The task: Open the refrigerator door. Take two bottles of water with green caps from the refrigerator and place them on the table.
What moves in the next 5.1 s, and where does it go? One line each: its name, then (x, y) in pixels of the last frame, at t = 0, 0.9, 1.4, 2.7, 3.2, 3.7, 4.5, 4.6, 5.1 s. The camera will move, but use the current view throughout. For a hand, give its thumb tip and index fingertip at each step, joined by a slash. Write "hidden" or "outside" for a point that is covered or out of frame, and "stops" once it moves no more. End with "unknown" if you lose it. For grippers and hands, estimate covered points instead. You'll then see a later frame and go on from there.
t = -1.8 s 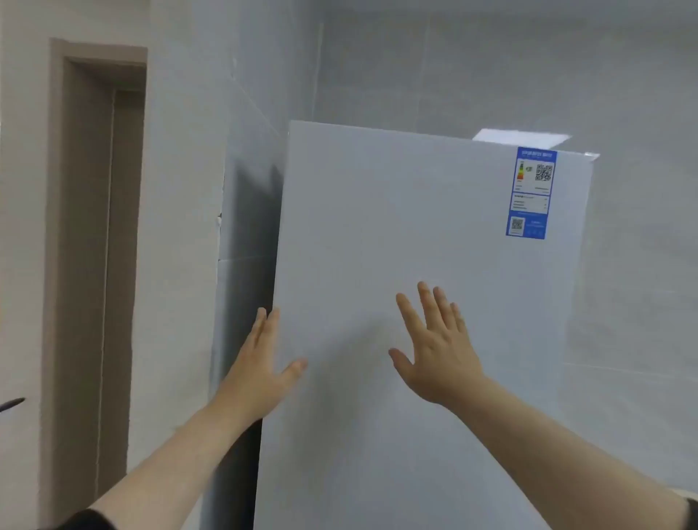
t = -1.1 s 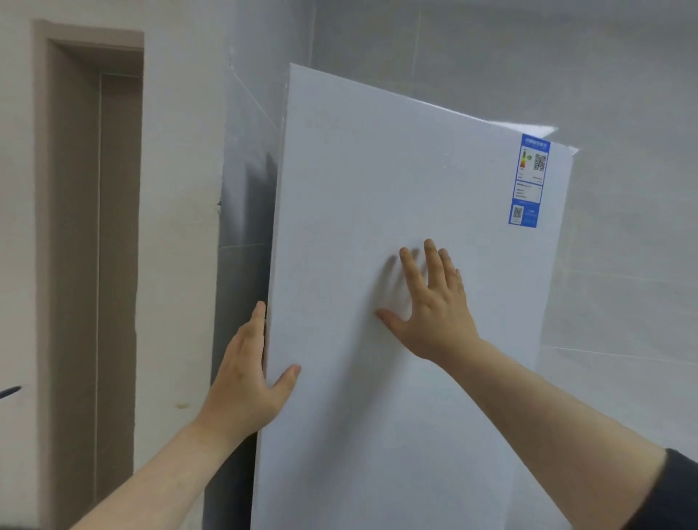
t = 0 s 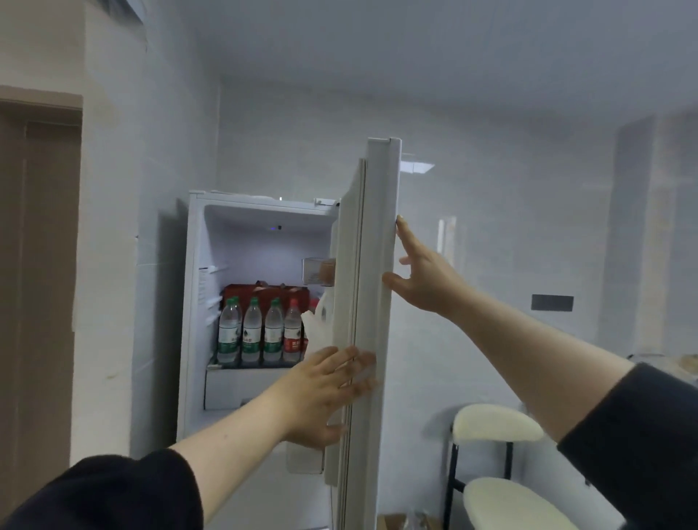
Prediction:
white refrigerator door: (358, 350) (393, 330) stops
green-capped water bottle: (229, 331) (229, 331) (229, 331) (234, 330) (233, 312) (238, 304) (370, 317) (419, 333) outside
green-capped water bottle: (252, 331) (252, 331) (252, 331) (256, 330) (258, 308) (274, 307) (442, 357) (522, 394) hidden
left hand: (346, 425)/(373, 374) (238, 253)/(212, 200) (184, 248)/(167, 213) (243, 322)/(238, 314) (242, 304)/(235, 299) (247, 303)/(244, 282) (372, 321)/(404, 274) (420, 335)/(456, 281) outside
right hand: (384, 272)/(399, 213) (376, 262)/(403, 214) (274, 260)/(298, 225) (250, 319)/(259, 309) (253, 299)/(261, 285) (269, 295)/(275, 276) (461, 334)/(470, 291) (531, 362)/(557, 307) unknown

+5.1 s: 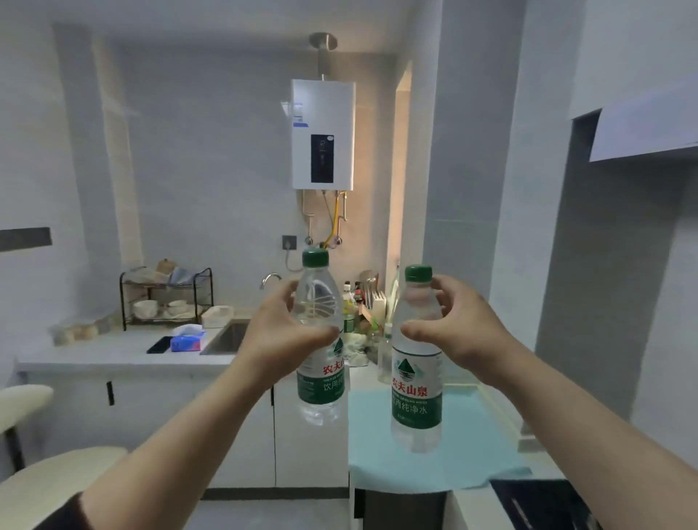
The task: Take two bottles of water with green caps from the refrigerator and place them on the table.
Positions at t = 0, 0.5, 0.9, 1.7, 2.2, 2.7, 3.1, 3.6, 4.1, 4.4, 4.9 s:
green-capped water bottle: (318, 337) (364, 344) (367, 371) (370, 377) stops
green-capped water bottle: (417, 358) (412, 342) (400, 362) (395, 368) (391, 355) stops
left hand: (338, 332)/(326, 293) (373, 336)/(365, 315) (379, 363)/(371, 346) (383, 368)/(368, 347) (337, 302)/(319, 272) (284, 248)/(246, 194) unknown
right hand: (400, 328)/(407, 284) (404, 332)/(414, 317) (392, 356)/(399, 345) (386, 362)/(399, 348) (364, 305)/(373, 284) (303, 256)/(308, 223) (102, 215)/(116, 135) unknown

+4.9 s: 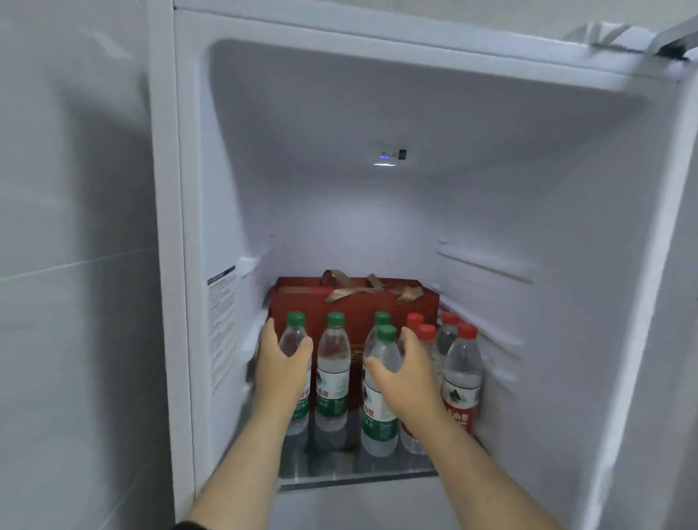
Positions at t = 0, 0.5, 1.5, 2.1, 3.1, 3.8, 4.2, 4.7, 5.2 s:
green-capped water bottle: (294, 374) (296, 371) (346, 380) hidden hidden hidden hidden hidden hidden
green-capped water bottle: (382, 391) (380, 391) (566, 475) hidden hidden hidden hidden hidden hidden
left hand: (311, 338)/(279, 313) (320, 357)/(300, 338) (400, 427)/(364, 339) unknown
right hand: (366, 355)/(404, 322) (356, 377)/(378, 338) (551, 508)/(648, 384) unknown

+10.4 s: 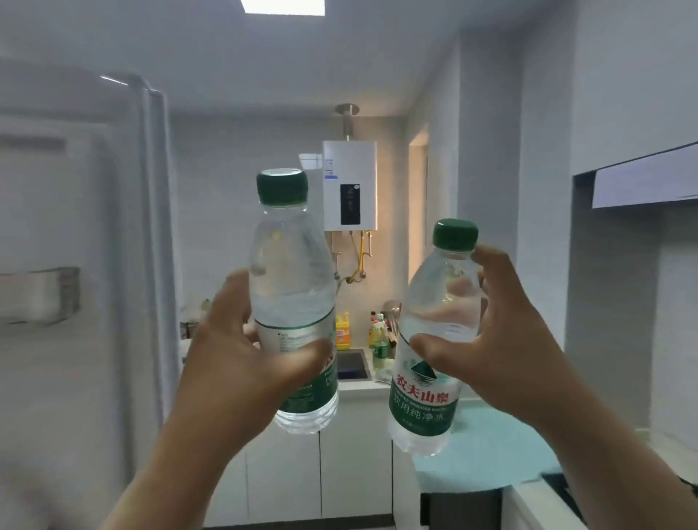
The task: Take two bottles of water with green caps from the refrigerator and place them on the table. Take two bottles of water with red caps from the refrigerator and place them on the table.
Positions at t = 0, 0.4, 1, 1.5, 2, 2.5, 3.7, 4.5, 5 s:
green-capped water bottle: (294, 303) (443, 322) (431, 355) (435, 396) (434, 399) (435, 395) hidden hidden hidden
green-capped water bottle: (435, 337) (520, 347) (472, 377) (461, 421) (461, 421) (461, 417) hidden hidden hidden
left hand: (337, 360)/(298, 286) (447, 356)/(437, 319) (441, 376)/(429, 349) (440, 415)/(430, 393) (441, 419)/(430, 398) (441, 410)/(415, 390) (386, 272)/(345, 230) unknown
right hand: (404, 349)/(445, 252) (504, 345)/(521, 285) (458, 366)/(469, 342) (452, 412)/(458, 390) (451, 412)/(460, 391) (450, 405)/(462, 382) (372, 284)/(356, 249) unknown

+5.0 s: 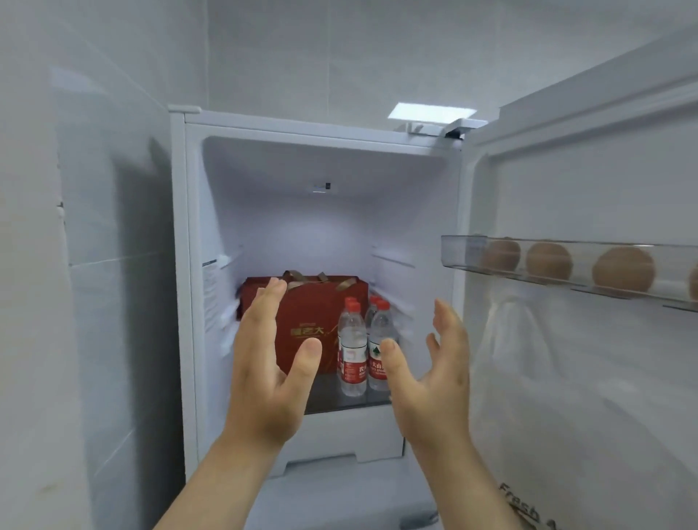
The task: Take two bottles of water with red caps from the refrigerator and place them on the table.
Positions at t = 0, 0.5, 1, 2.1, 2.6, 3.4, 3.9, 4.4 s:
red-capped water bottle: (352, 350) (352, 350) (360, 351) (347, 304) (443, 277) hidden hidden hidden
red-capped water bottle: (382, 346) (382, 346) (382, 343) (390, 309) (568, 300) hidden hidden hidden
left hand: (312, 335)/(291, 278) (342, 332)/(319, 306) (363, 356)/(353, 347) (349, 321)/(338, 298) (425, 329)/(433, 279) unknown
right hand: (385, 341)/(435, 295) (366, 319)/(394, 304) (367, 325)/(377, 316) (356, 328)/(379, 310) (469, 368)/(516, 316) unknown

